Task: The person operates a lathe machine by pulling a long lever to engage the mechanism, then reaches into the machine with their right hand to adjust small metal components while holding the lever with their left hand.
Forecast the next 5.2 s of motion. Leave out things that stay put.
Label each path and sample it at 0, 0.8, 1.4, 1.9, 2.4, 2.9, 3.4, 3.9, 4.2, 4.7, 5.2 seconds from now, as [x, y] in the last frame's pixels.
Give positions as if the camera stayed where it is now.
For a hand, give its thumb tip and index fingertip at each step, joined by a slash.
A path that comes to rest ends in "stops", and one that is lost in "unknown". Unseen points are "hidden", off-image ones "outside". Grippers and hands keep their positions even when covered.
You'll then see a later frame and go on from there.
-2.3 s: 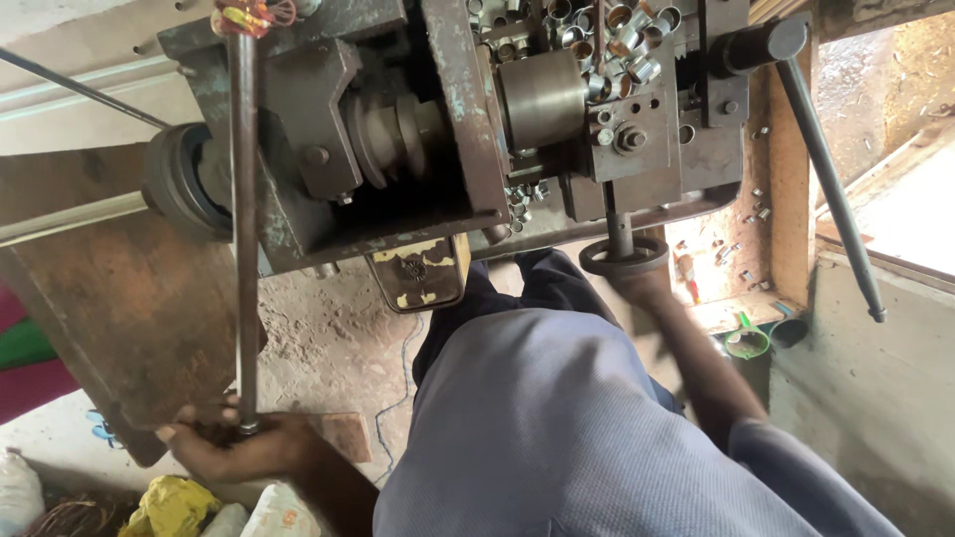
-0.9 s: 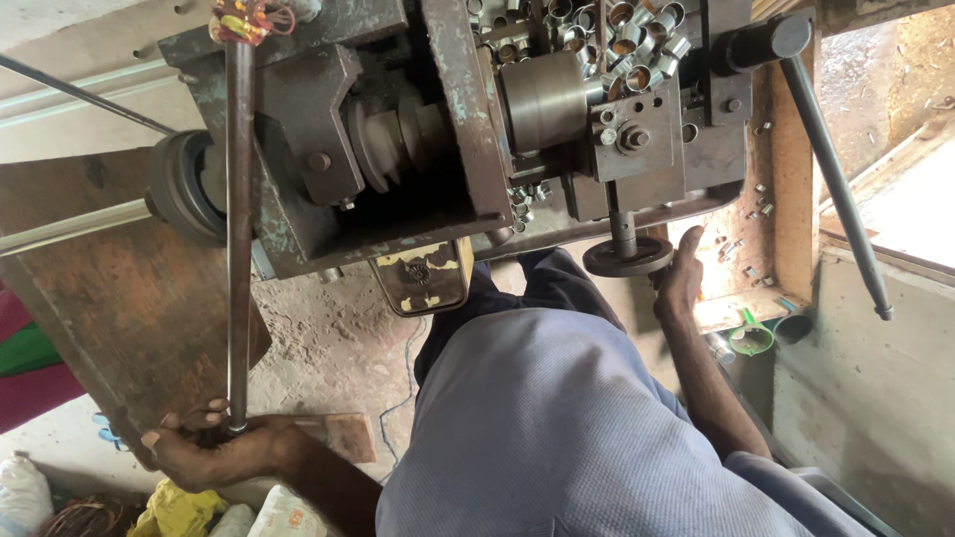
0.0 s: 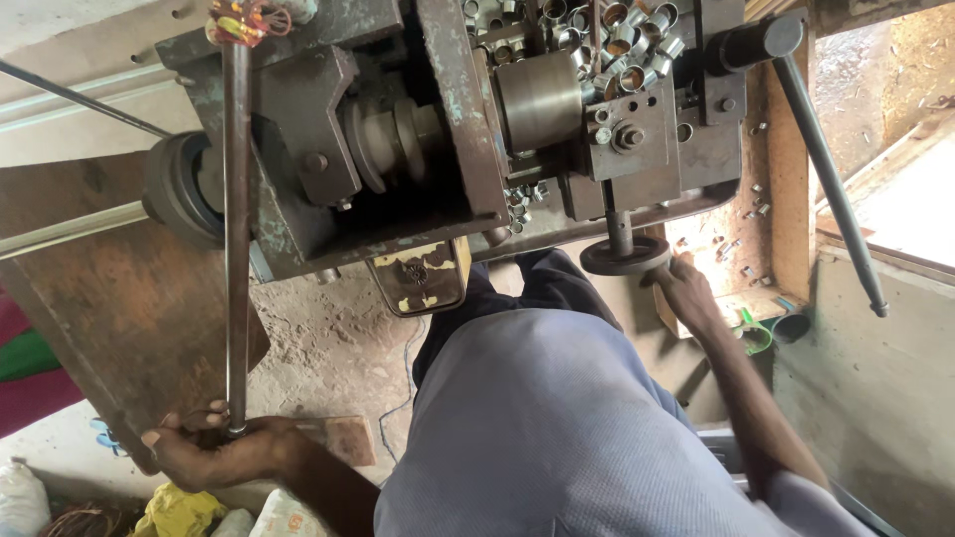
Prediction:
long steel lever: [237, 236] [247, 237] [244, 236] [245, 235] [241, 233] [245, 233] [246, 229] [264, 195] [266, 195] [272, 193] [270, 185]
left hand: [152, 442]/[177, 416] [157, 442]/[186, 417] [154, 438]/[193, 416] [156, 439]/[188, 411] [155, 435]/[184, 410] [165, 430]/[191, 406] [207, 409]/[237, 406] [298, 366]/[272, 349] [300, 364]/[280, 343] [306, 359]/[294, 344] [303, 359]/[292, 346]
right hand: [655, 272]/[648, 276] [657, 270]/[649, 277] [698, 237]/[650, 250] [699, 234]/[648, 249] [582, 269]/[591, 265] [626, 251]/[622, 249] [633, 263]/[631, 250] [650, 136]/[709, 28] [642, 93]/outside [640, 59]/outside [625, 60]/outside

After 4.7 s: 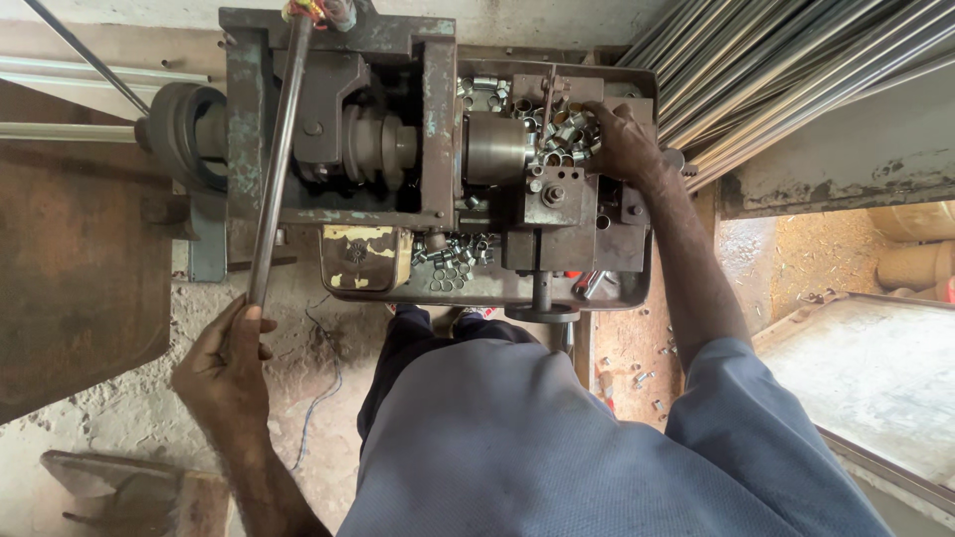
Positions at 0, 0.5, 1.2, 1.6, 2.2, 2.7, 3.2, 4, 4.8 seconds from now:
pile of small metal rings: [567, 134] [568, 132] [562, 131] [559, 133] [548, 139] [553, 143] [540, 142] [530, 141] [527, 141]
right hand: [587, 169]/[590, 104] [575, 164]/[579, 110] [550, 163]/[570, 112] [557, 162]/[566, 115] [556, 142]/[552, 137] [569, 145]/[583, 116] [552, 145]/[543, 130] [547, 144]/[538, 141] [552, 138]/[546, 126]

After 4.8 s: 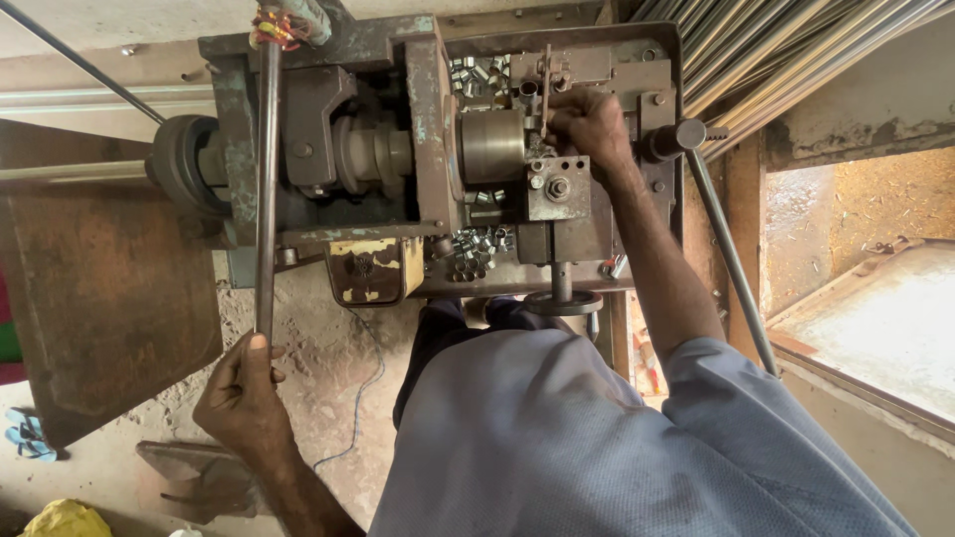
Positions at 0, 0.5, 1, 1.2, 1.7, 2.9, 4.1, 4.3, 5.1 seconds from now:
long steel lever: [267, 194] [274, 196] [275, 190] [271, 193] [275, 188] [260, 209] [235, 207] [223, 208] [221, 201]
pile of small metal rings: [536, 119] [525, 95] [468, 71] stops
left hand: [256, 339]/[254, 333] [263, 340]/[261, 335] [263, 343]/[261, 335] [260, 347]/[255, 337] [265, 345]/[261, 335] [263, 337]/[264, 339] [252, 343]/[247, 351] [247, 348]/[238, 352] [248, 338]/[234, 336]
right hand: [560, 116]/[553, 103] [541, 124]/[532, 94] [580, 112]/[572, 109] [616, 131]/[618, 119] [528, 281]/[525, 286] [433, 175]/[437, 153] [469, 287]/[467, 275] [544, 264]/[547, 256] [612, 192]/[620, 172]

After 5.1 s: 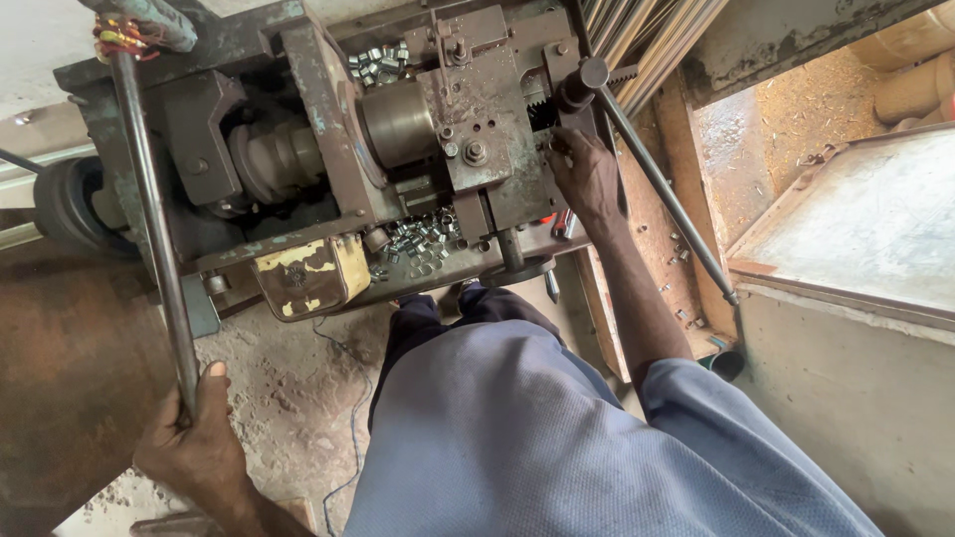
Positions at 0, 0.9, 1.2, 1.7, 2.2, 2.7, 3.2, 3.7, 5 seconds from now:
long steel lever: [158, 239] [161, 238] [159, 238] [160, 237] [190, 230] [441, 90] [610, 7] [324, 32] hidden
dark lever with round hub: [664, 186] [664, 186] [664, 186] [664, 186] [664, 186] [855, 222] [925, 302] [766, 102] [197, 373]
left hand: [216, 372]/[202, 373] [218, 373]/[205, 379] [217, 372]/[208, 382] [216, 369]/[209, 380] [229, 353]/[223, 378] [408, 189]/[398, 179] [567, 92]/[550, 54] [321, 73]/[307, 51] [484, 226]/[454, 211]
right hand: [555, 155]/[558, 134] [606, 105]/[603, 98] [647, 100]/[606, 107] [624, 117]/[618, 105] [612, 185]/[630, 162] [813, 249]/[820, 279] [860, 308]/[920, 307] [753, 150]/[776, 166] [322, 299]/[334, 287]

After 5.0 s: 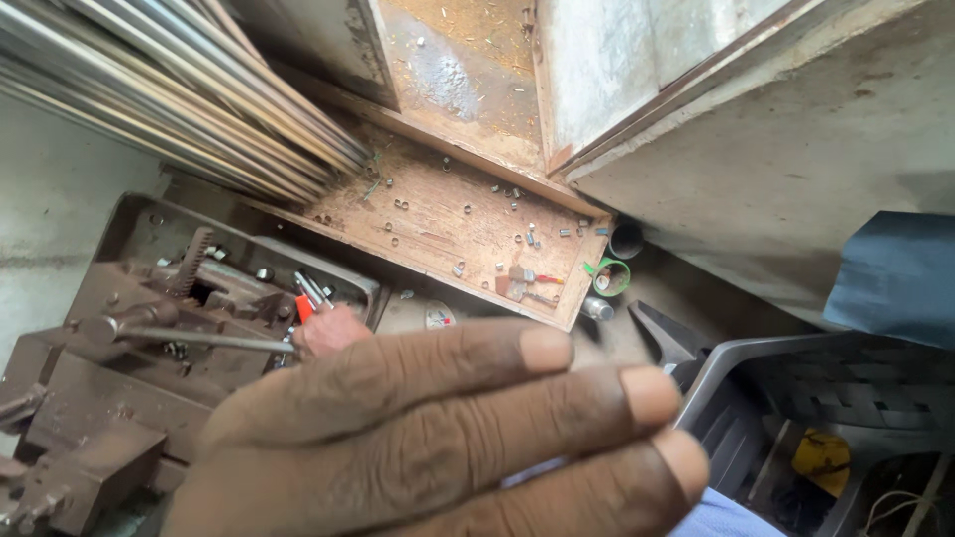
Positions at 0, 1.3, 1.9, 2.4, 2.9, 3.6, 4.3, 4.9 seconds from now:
long steel lever: hidden [103, 207] [298, 220] [289, 213] [234, 232] [204, 240] stops
dark lever with round hub: [216, 339] [577, 135] [706, 164] [710, 203] [707, 237] stops
left hand: [594, 274]/[556, 250] [704, 522]/[709, 477] [388, 350]/[349, 320] [320, 380]/[275, 353] [136, 433]/[142, 405] [93, 424]/[100, 401] [116, 402]/[109, 394] [79, 427]/[85, 401]
right hand: [346, 282]/[359, 271] [586, 211]/[607, 212] [705, 200]/[736, 214] [702, 227]/[724, 239] [598, 335]/[619, 325] [582, 360]/[590, 357] [579, 364]/[583, 357] [591, 351]/[593, 341]

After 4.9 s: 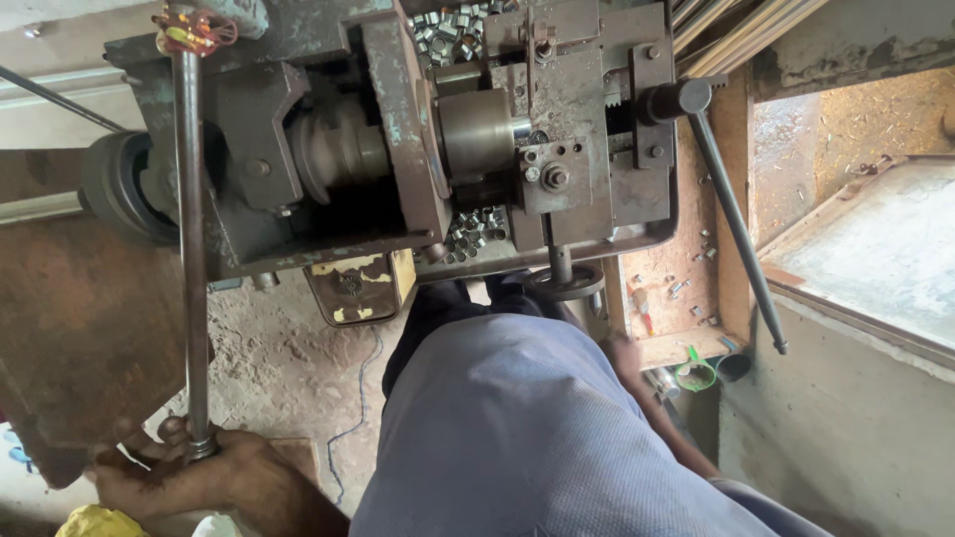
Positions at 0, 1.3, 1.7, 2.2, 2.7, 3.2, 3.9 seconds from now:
long steel lever: [194, 251] [174, 253] [166, 251] [170, 249] stops
left hand: [92, 472]/[95, 436] [49, 460]/[86, 433] [48, 445]/[83, 427] [66, 436]/[86, 424] [47, 457]/[93, 441] [46, 460]/[81, 433] [51, 465]/[56, 431]
right hand: [604, 333]/[605, 321] [585, 311]/[586, 316] [547, 313]/[542, 314] [533, 314]/[533, 305] [622, 279]/[583, 302] [632, 273]/[598, 299] [633, 272]/[597, 303]

